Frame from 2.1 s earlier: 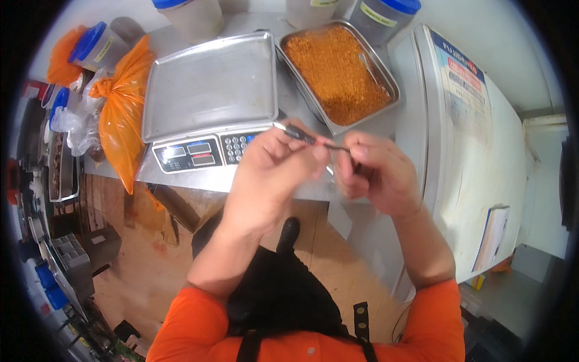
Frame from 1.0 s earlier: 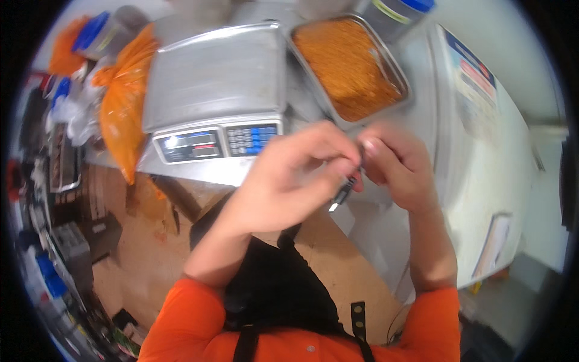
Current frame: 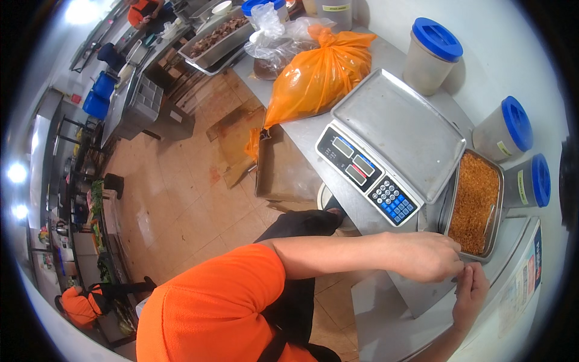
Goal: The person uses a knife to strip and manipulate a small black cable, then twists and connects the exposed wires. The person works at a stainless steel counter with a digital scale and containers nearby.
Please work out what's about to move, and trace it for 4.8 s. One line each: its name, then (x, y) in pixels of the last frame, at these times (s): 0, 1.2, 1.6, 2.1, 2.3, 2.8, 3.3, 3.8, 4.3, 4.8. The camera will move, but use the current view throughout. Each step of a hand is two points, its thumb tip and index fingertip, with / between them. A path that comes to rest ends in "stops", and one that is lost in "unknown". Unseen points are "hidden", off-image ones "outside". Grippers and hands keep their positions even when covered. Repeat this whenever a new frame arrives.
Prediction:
black power cable with barrel plug: (460, 270) (441, 291) (439, 278) (454, 256) (456, 255) (452, 278) (435, 284) (451, 275) (450, 271) (457, 265)
left hand: (441, 280)/(441, 270) (445, 284)/(461, 278) (452, 269)/(458, 268) (455, 258)/(461, 255) (457, 256)/(463, 253) (456, 273)/(459, 271) (452, 279)/(451, 276) (452, 270)/(456, 267) (440, 265)/(450, 265) (447, 259)/(453, 254)
right hand: (469, 267)/(462, 276) (463, 274)/(454, 262) (456, 264)/(444, 279) (458, 262)/(444, 275) (460, 261)/(446, 270) (457, 269)/(455, 267) (449, 273)/(452, 270) (459, 270)/(454, 272) (460, 267)/(451, 274) (466, 263)/(453, 270)

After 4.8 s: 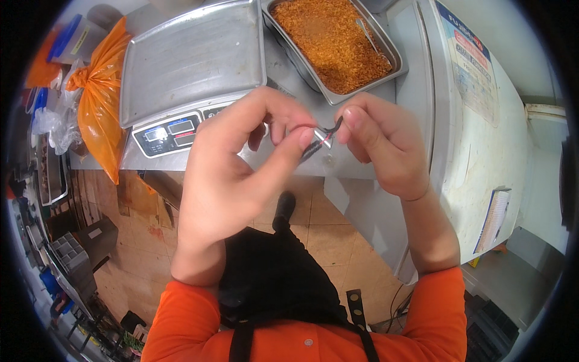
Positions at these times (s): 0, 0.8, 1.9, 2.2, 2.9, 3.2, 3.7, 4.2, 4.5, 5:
black power cable with barrel plug: (331, 131) (325, 119) (328, 123) (324, 122) (329, 121) (354, 97) (335, 103) (335, 107) (341, 110) (342, 116)
left hand: (301, 143)/(304, 128) (296, 123)/(294, 111) (313, 134)/(304, 118) (307, 134)/(303, 118) (304, 133)/(304, 116) (321, 121)/(318, 102) (327, 113)/(339, 107) (340, 119)/(335, 124) (334, 126)/(329, 128) (333, 134)/(330, 140)
right hand: (346, 114)/(340, 137) (334, 131)/(333, 135) (334, 132)/(336, 123) (332, 132)/(335, 122) (336, 132)/(338, 123) (357, 108)/(344, 119) (347, 112)/(330, 128) (353, 112)/(347, 95) (355, 118)/(357, 108) (349, 128)/(357, 121)

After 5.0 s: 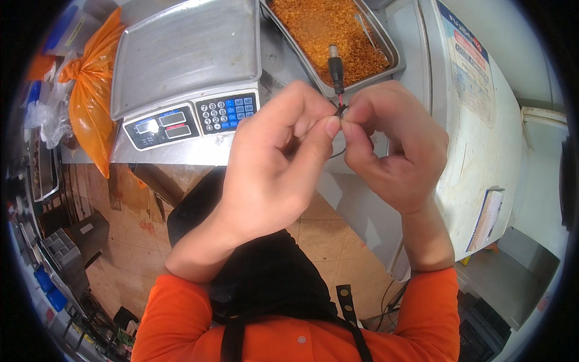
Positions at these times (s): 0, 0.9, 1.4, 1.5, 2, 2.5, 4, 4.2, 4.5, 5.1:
black power cable with barrel plug: (341, 109) (343, 114) (340, 115) (337, 105) (329, 96) (342, 123) (292, 206) (289, 210) (288, 214) (291, 211)
left hand: (331, 127)/(328, 132) (332, 121)/(330, 121) (330, 118)/(332, 118) (324, 108)/(329, 112) (324, 102)/(323, 108) (333, 122)/(332, 140) (337, 341)/(348, 323) (331, 342)/(347, 326) (315, 346)/(325, 331) (320, 347)/(338, 326)
right hand: (348, 121)/(357, 113) (345, 135)/(349, 120) (339, 130)/(346, 120) (341, 127)/(348, 113) (340, 113)/(347, 104) (344, 131)/(343, 115) (410, 354)/(403, 343) outside outside/(398, 361) outside/(409, 352)

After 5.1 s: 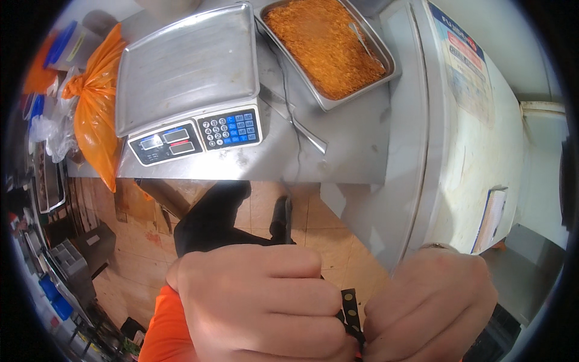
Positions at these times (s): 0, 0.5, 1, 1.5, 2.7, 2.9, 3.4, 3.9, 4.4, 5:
black power cable with barrel plug: (289, 226) (301, 231) (300, 233) (299, 235) (291, 229) (294, 228) (291, 230) (285, 212) (340, 193) (350, 168)
left hand: (317, 350)/(334, 330) (325, 355)/(344, 340) (323, 353)/(325, 342) (328, 358)/(326, 346) (336, 349)/(321, 343) (325, 348)/(320, 340) (293, 341)/(303, 331) (314, 326)/(317, 312) (307, 197)/(312, 163) (308, 177)/(312, 163)
right hand: outside/(402, 355) outside (397, 360)/(387, 361) (395, 361)/(391, 361) (385, 353)/(374, 356) (399, 361)/(378, 357) outside/(368, 357) (376, 349)/(368, 330) (349, 186)/(343, 176) (344, 176)/(347, 165)

